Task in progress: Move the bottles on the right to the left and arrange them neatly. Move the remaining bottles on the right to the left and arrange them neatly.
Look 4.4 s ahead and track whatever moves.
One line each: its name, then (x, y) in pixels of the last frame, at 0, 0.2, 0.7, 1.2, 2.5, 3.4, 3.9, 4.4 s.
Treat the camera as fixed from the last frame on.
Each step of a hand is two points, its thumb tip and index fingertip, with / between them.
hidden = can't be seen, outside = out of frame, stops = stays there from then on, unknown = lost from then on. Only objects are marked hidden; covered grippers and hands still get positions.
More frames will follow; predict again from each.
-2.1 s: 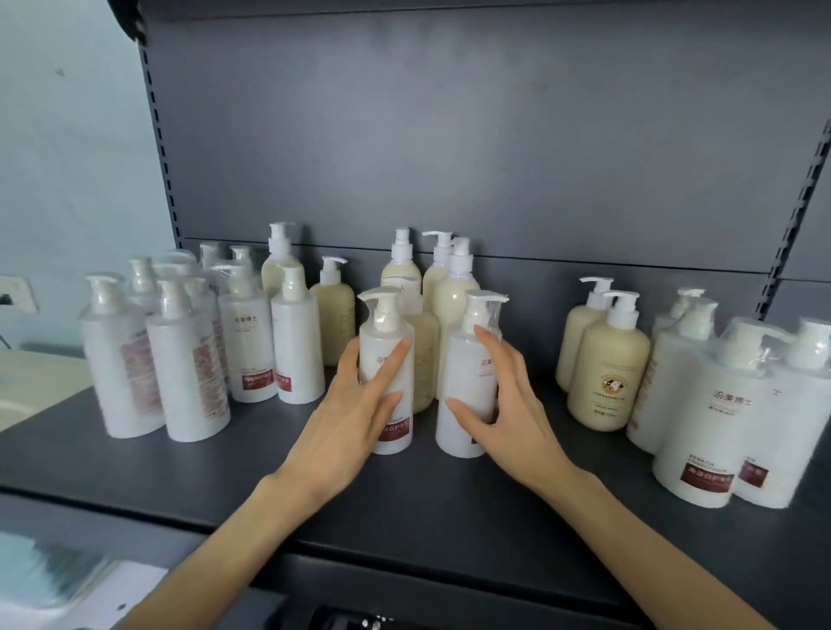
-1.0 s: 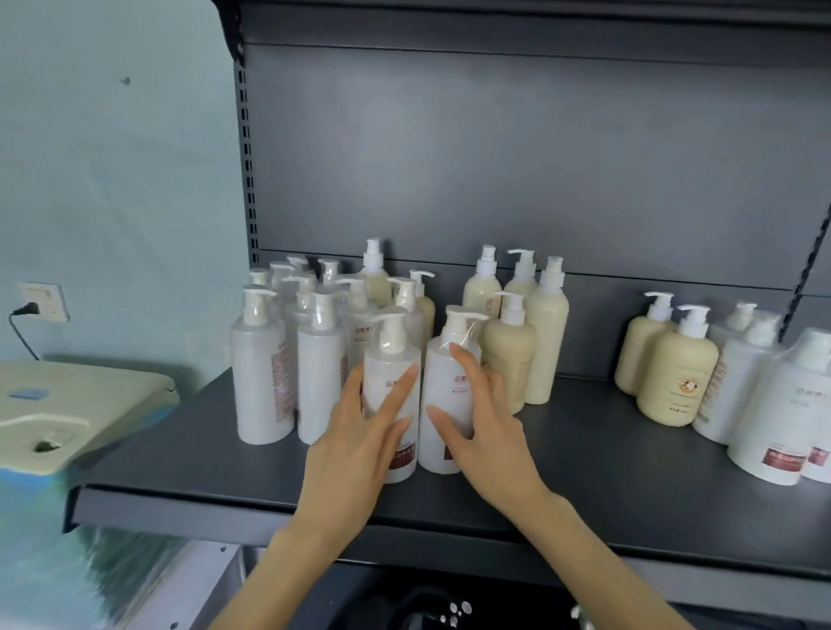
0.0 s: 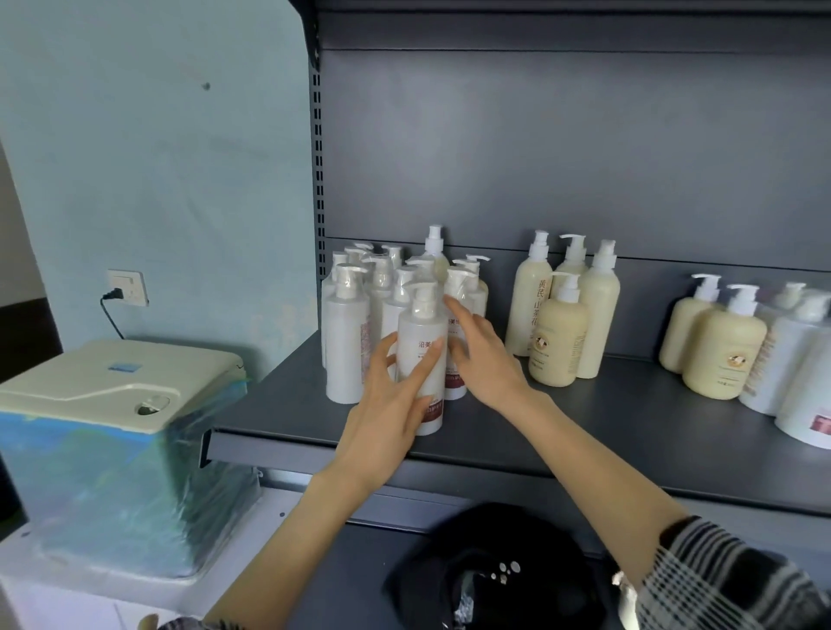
white pump bottle with red label: (812, 387) (812, 387) (812, 387) (812, 387) (812, 387) (812, 387) (813, 383) (790, 392)
left hand: (431, 390)/(444, 335) (432, 405)/(440, 341) (436, 429)/(421, 353) (475, 446)/(436, 389) (728, 406)/(678, 356) outside outside outside/(830, 335)
right hand: (451, 334)/(445, 292) (466, 344)/(445, 293) (491, 371)/(497, 335) (630, 421)/(640, 376) outside outside outside outside

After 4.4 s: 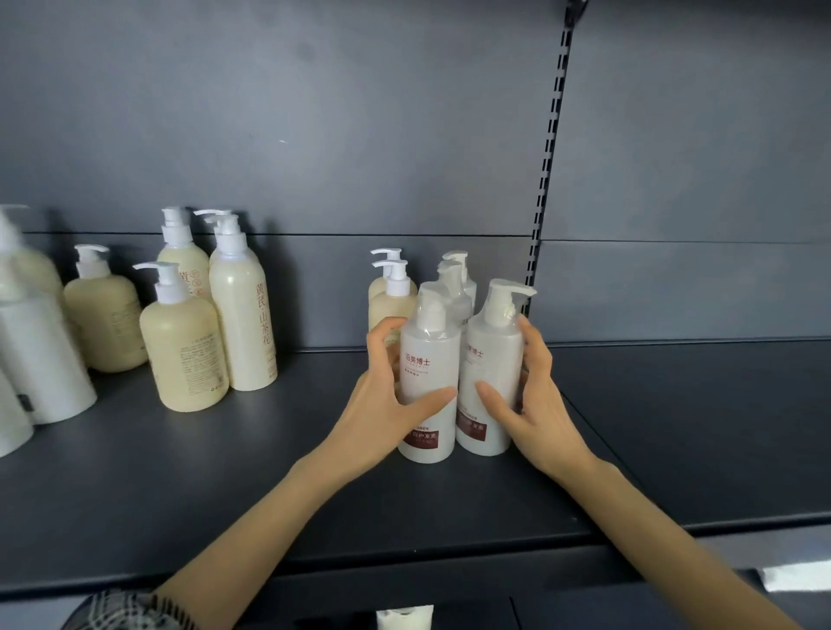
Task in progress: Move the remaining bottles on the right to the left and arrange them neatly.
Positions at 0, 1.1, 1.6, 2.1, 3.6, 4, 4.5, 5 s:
white pump bottle with red label: (428, 383) (303, 408) outside outside outside outside outside outside
white pump bottle with red label: (490, 377) (424, 382) (206, 450) (22, 461) outside outside outside outside
left hand: (450, 391)/(415, 321) (334, 451)/(268, 332) outside outside outside outside outside outside
right hand: (475, 381)/(514, 311) (399, 400)/(463, 302) (138, 477)/(234, 333) outside/(25, 329) outside outside outside outside

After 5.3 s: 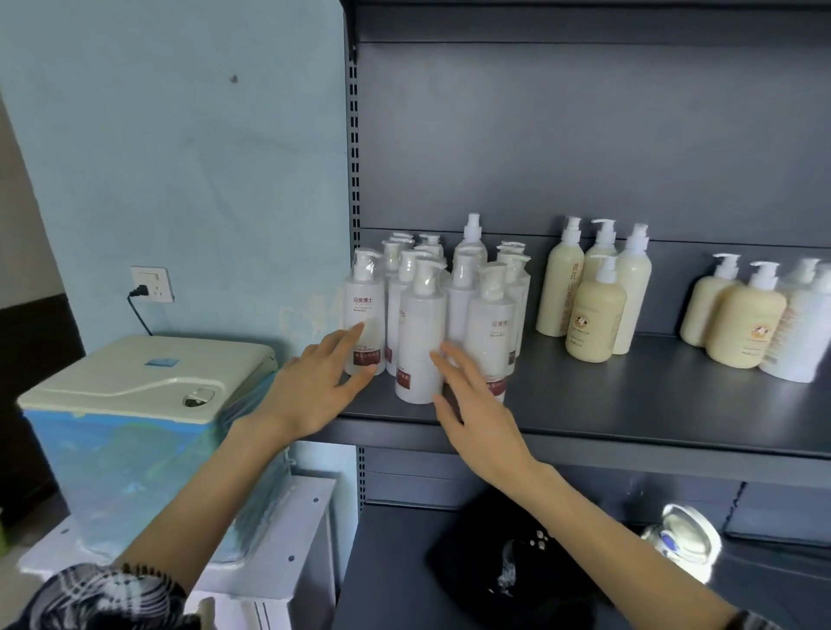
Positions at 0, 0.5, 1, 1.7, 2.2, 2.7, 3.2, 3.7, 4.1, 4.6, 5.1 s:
white pump bottle with red label: (800, 329) (800, 329) (800, 329) (800, 329) (789, 331) (785, 340) (778, 348) (727, 339) (705, 343) (725, 339) (725, 339)
white pump bottle with red label: (789, 292) (789, 292) (789, 292) (789, 292) (789, 292) (789, 292) (789, 292) (789, 292) (789, 317) (806, 320) (811, 324)
left hand: (373, 363)/(362, 317) (432, 377)/(404, 325) (567, 383)/(523, 328) (703, 368)/(653, 320) (764, 331)/(738, 293) (818, 314)/(790, 277) outside/(823, 293) (786, 315)/(749, 286) (762, 346)/(706, 301) (781, 363)/(738, 290) (777, 361)/(735, 292)
right hand: (436, 392)/(431, 343) (600, 387)/(598, 337) (798, 405)/(793, 361) outside (803, 326)/(824, 297) (809, 343)/(817, 301) outside/(811, 325) outside (783, 318)/(792, 301) (790, 319)/(829, 288) (784, 336)/(827, 296)

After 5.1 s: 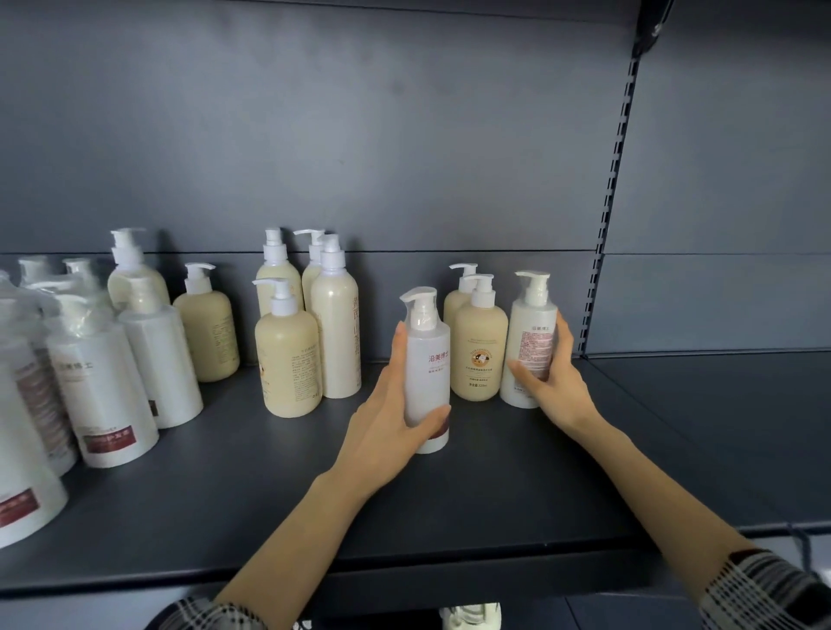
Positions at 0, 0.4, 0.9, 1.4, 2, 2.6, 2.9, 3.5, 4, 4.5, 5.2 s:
white pump bottle with red label: (426, 377) (425, 382) (388, 417) (206, 474) outside outside outside outside outside outside outside
white pump bottle with red label: (530, 347) (522, 370) (474, 419) (280, 435) outside outside outside outside outside outside outside
left hand: (453, 409)/(398, 323) (452, 413)/(403, 323) (414, 450)/(365, 343) (249, 512)/(161, 376) outside outside outside outside outside outside outside
right hand: (506, 362)/(551, 311) (500, 397)/(528, 343) (445, 435)/(518, 334) (272, 455)/(378, 313) outside/(52, 368) outside outside outside outside outside outside/(99, 451)

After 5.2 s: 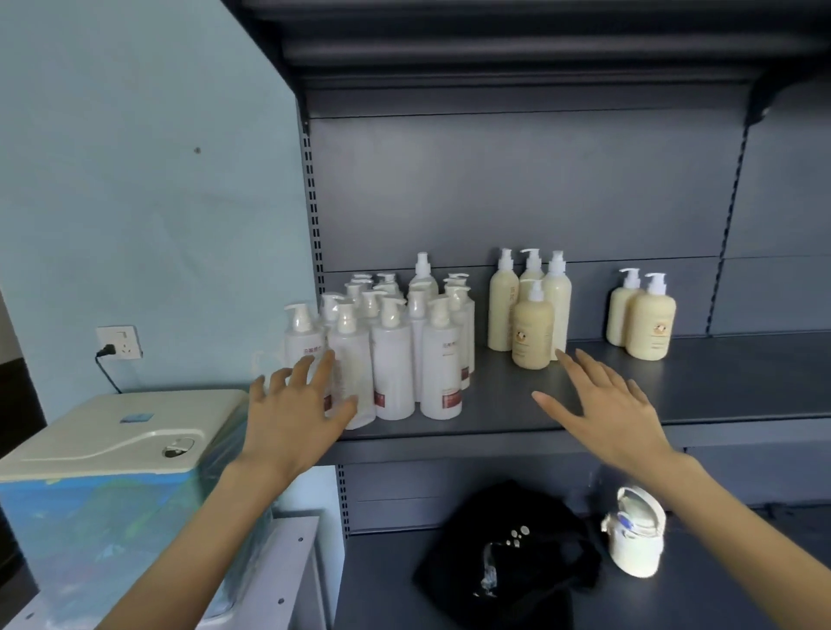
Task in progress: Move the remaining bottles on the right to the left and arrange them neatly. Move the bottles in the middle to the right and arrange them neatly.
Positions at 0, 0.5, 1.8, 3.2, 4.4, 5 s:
short cream pump bottle: (532, 331) (532, 331) (532, 333) (565, 338) (681, 336) (683, 337)
tall cream pump bottle: (557, 308) (557, 308) (557, 308) (557, 308) (566, 307) (574, 304)
left hand: (354, 390)/(329, 344) (455, 395)/(418, 349) (555, 309)/(516, 288) (537, 309)/(552, 311) (573, 333)/(543, 297) (567, 315)/(548, 302)
right hand: (537, 393)/(559, 347) (660, 390)/(671, 349) (631, 340)/(630, 310) (563, 336)/(578, 288) (671, 337)/(676, 303) (566, 311)/(570, 280)

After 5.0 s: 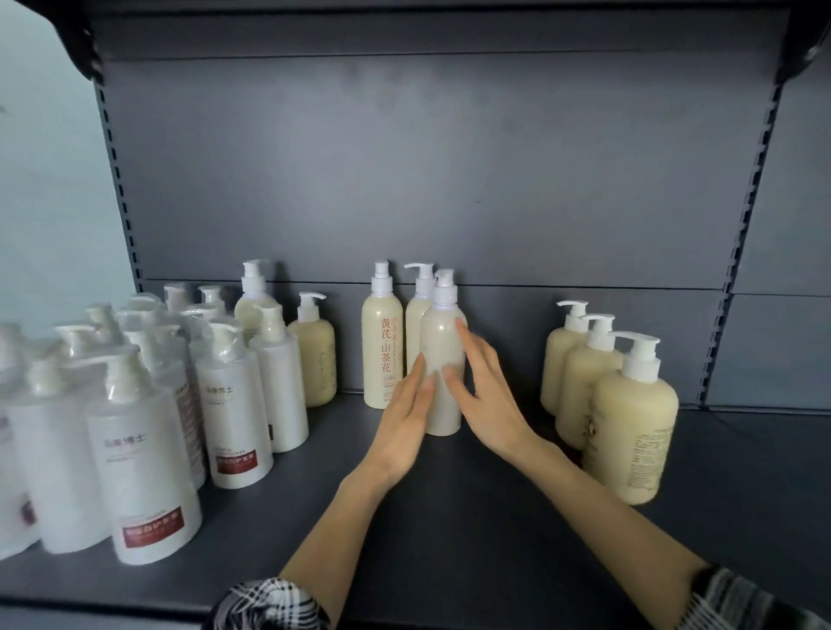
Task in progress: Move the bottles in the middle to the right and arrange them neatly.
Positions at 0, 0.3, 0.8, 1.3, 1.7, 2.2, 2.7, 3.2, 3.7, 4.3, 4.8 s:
short cream pump bottle: (313, 357) (313, 357) (313, 357) (328, 362) (343, 358) (380, 395) (449, 408) (476, 401) (521, 372) (529, 378) (529, 378)
tall cream pump bottle: (443, 360) (443, 358) (451, 360) (461, 355) (469, 355) (479, 325) (479, 325) (479, 325) (451, 354) (446, 356) (442, 359)
left hand: (435, 377)/(426, 348) (424, 362)/(436, 348) (362, 338)/(327, 298) (325, 313)/(300, 283) (341, 308)/(353, 303) (376, 323)/(381, 322) (455, 334)/(451, 329) (464, 320)/(477, 314) (466, 368)/(429, 310) (457, 372)/(428, 321) (385, 297)/(388, 273)
right hand: (443, 367)/(457, 316) (421, 384)/(464, 325) (430, 382)/(472, 324) (428, 380)/(481, 330) (433, 382)/(481, 326) (440, 370)/(466, 316) (413, 409)/(450, 346) (443, 404)/(455, 358) (497, 378)/(510, 344) (469, 367)/(472, 330) (426, 388)/(469, 327)

